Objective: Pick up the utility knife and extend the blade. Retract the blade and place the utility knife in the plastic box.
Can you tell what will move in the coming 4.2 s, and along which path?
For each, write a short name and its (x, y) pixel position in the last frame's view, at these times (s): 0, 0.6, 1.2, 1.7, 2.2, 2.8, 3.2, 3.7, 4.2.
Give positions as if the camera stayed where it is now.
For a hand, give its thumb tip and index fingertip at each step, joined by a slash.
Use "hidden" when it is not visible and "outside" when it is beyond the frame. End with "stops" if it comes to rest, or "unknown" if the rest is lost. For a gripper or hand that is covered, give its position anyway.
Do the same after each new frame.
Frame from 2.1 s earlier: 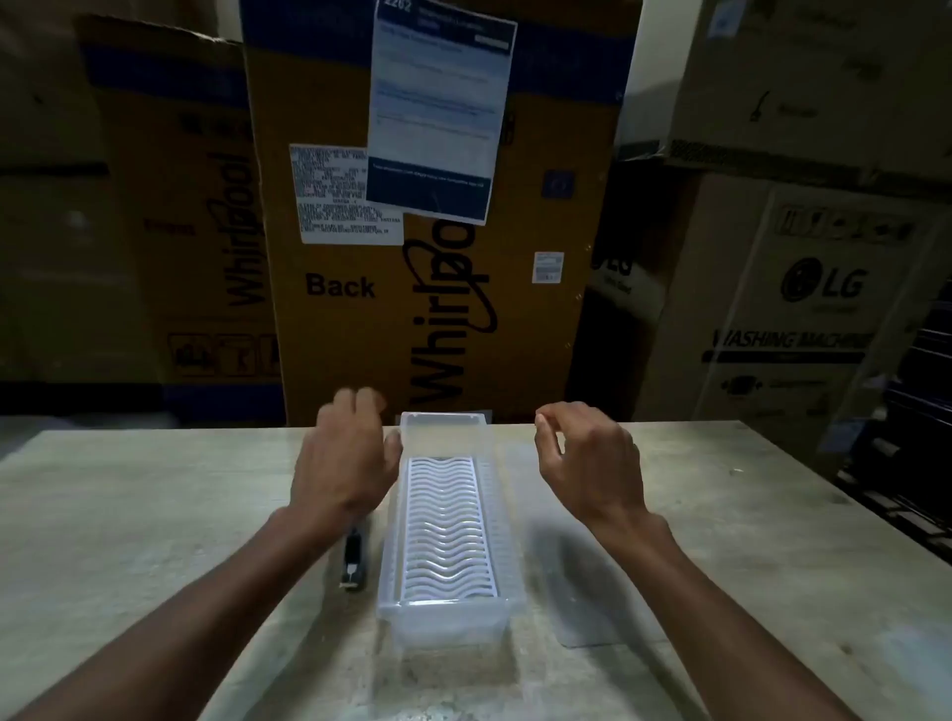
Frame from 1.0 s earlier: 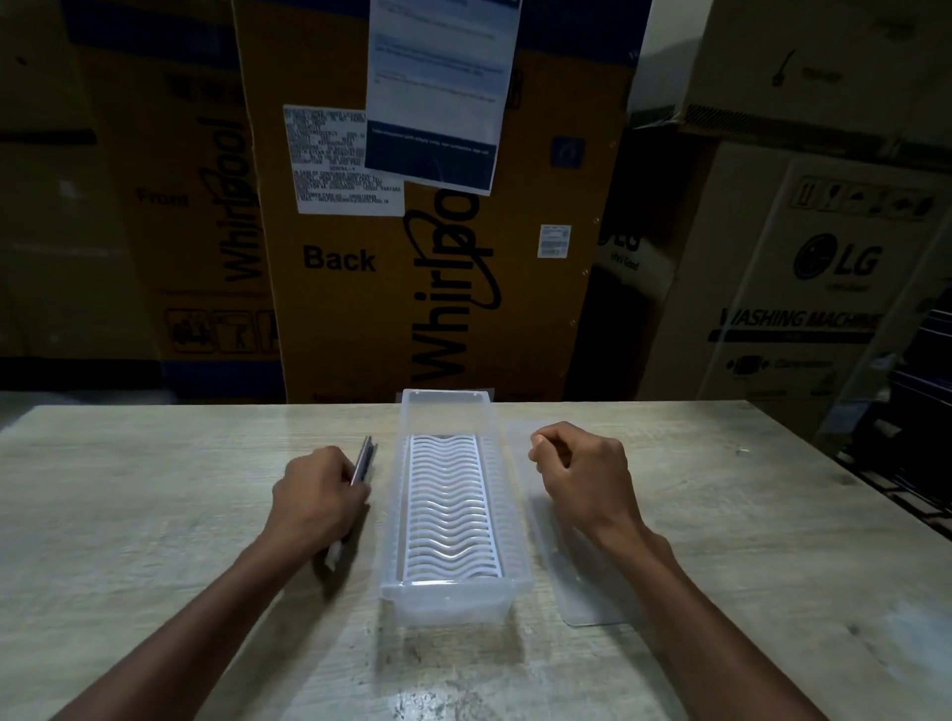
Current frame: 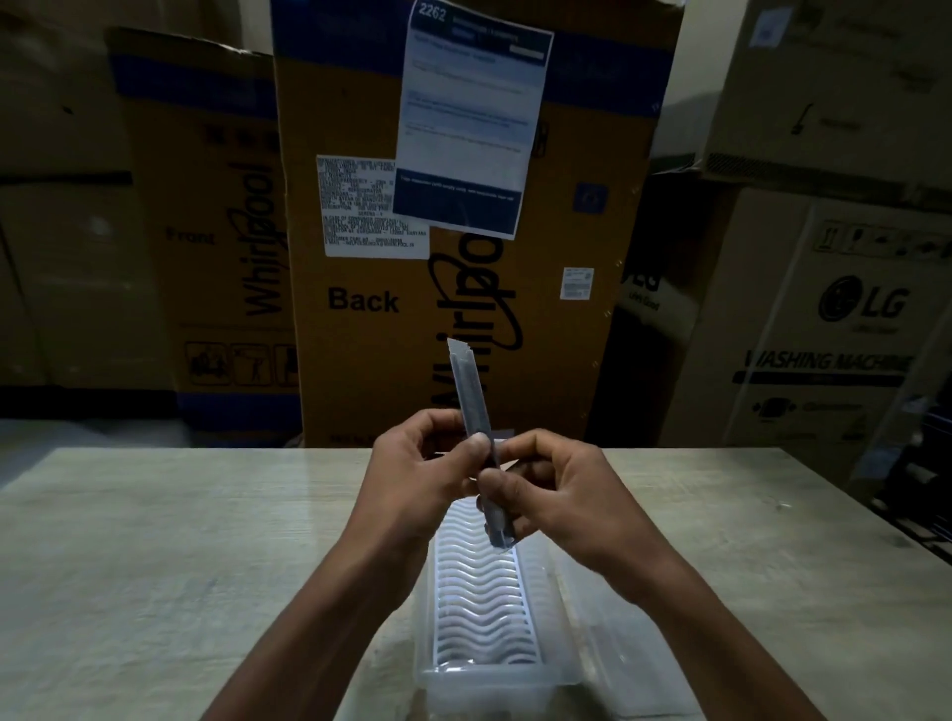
metal utility knife with black slider: (480, 443) (526, 476) (556, 471) (564, 467) (550, 460) (523, 468) (483, 466) (444, 458) (472, 492)
left hand: (482, 438)/(485, 423) (527, 454)/(529, 469) (537, 455)/(556, 484) (542, 459)/(561, 490) (532, 450)/(556, 478) (507, 436)/(534, 458) (461, 423)/(498, 420) (454, 438)/(454, 411) (452, 416)/(415, 380)
right hand: (484, 478)/(485, 458) (520, 483)/(526, 386) (574, 442)/(571, 389) (584, 433)/(582, 380) (564, 440)/(558, 391) (521, 476)/(536, 369) (507, 456)/(521, 409) (450, 524)/(447, 465) (459, 530)/(469, 493)

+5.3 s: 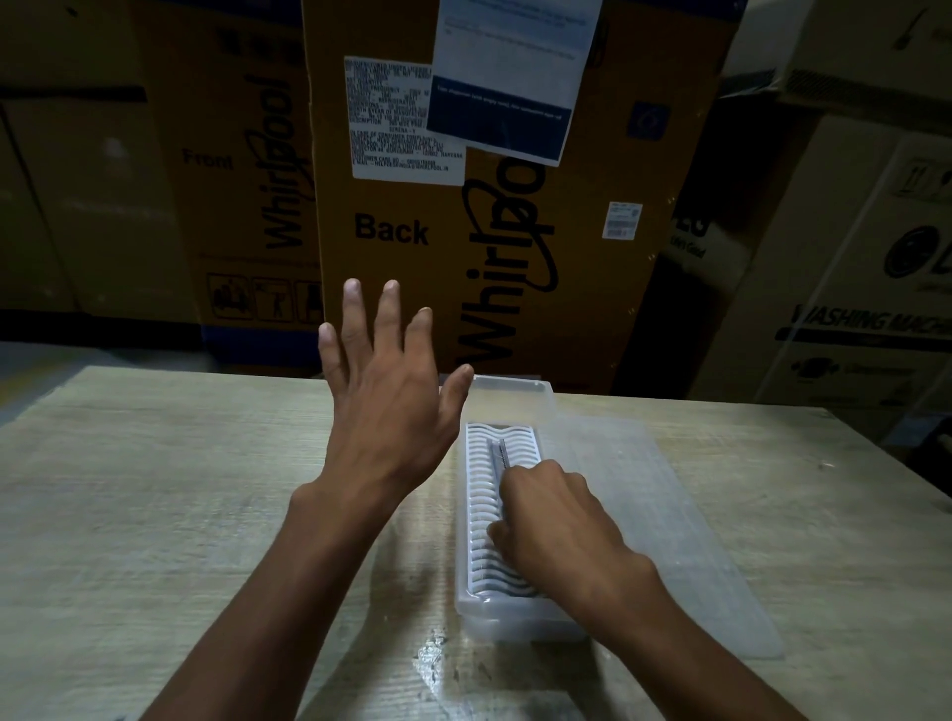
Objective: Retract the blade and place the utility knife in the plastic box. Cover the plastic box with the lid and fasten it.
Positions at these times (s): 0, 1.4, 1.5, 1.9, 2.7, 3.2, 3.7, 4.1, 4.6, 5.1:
metal utility knife with black slider: (500, 464) (508, 503) (508, 503) (508, 503) (508, 503) (508, 503) hidden hidden hidden hidden
translucent plastic lid: (646, 508) (658, 526) (655, 517) (620, 474) (523, 473) stops
left hand: (464, 360)/(423, 303) (464, 433)/(450, 400) (464, 433)/(454, 404) (469, 401)/(468, 415) (471, 426)/(451, 394) (486, 436)/(464, 406) (477, 438)/(476, 411) (474, 449)/(474, 413) (476, 458)/(482, 433) (517, 464)/(486, 424)
right hand: (490, 513)/(496, 487) (579, 504)/(600, 462) (582, 486)/(604, 453) (540, 403)/(562, 381) (540, 460)/(555, 416) (551, 477)/(551, 420) (501, 466)/(489, 429) (507, 477)/(497, 476) (504, 482)/(499, 470) (554, 445)/(520, 430)

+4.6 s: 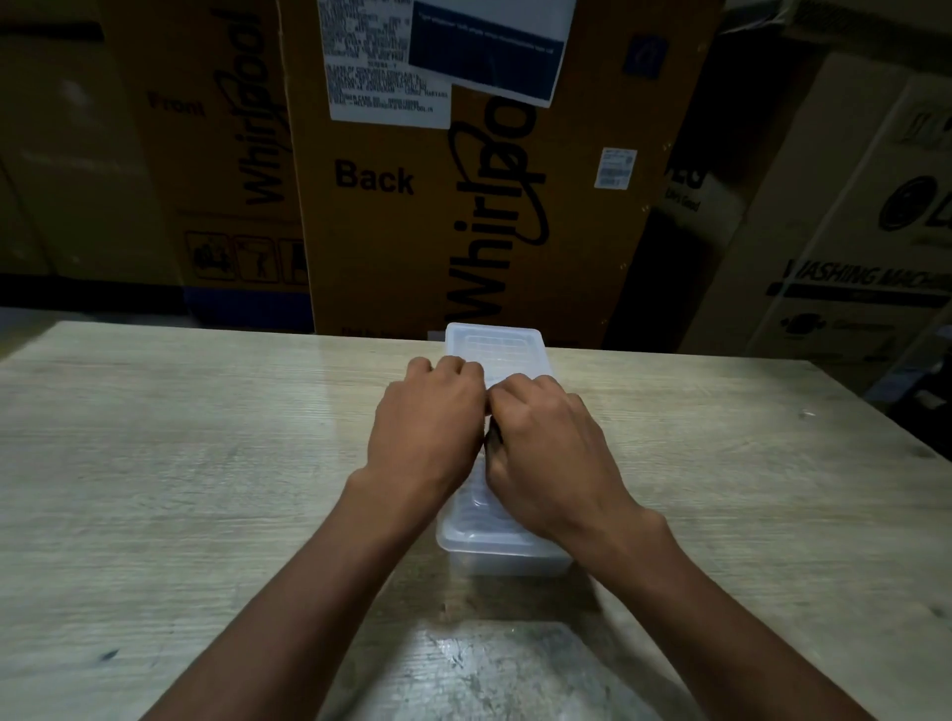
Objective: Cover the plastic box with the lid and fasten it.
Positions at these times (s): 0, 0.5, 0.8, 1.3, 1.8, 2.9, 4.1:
left hand: (462, 406)/(469, 382) (503, 411)/(473, 374) (524, 413)/(499, 407) (567, 449)/(506, 381) (509, 392)/(476, 350) (498, 356)/(485, 323) (508, 402)/(488, 377)
right hand: (490, 428)/(485, 417) (541, 393)/(507, 380) (515, 359)/(515, 340) (509, 358)/(521, 339) (508, 352)/(523, 334) (523, 354)/(532, 343) (522, 405)/(512, 374)

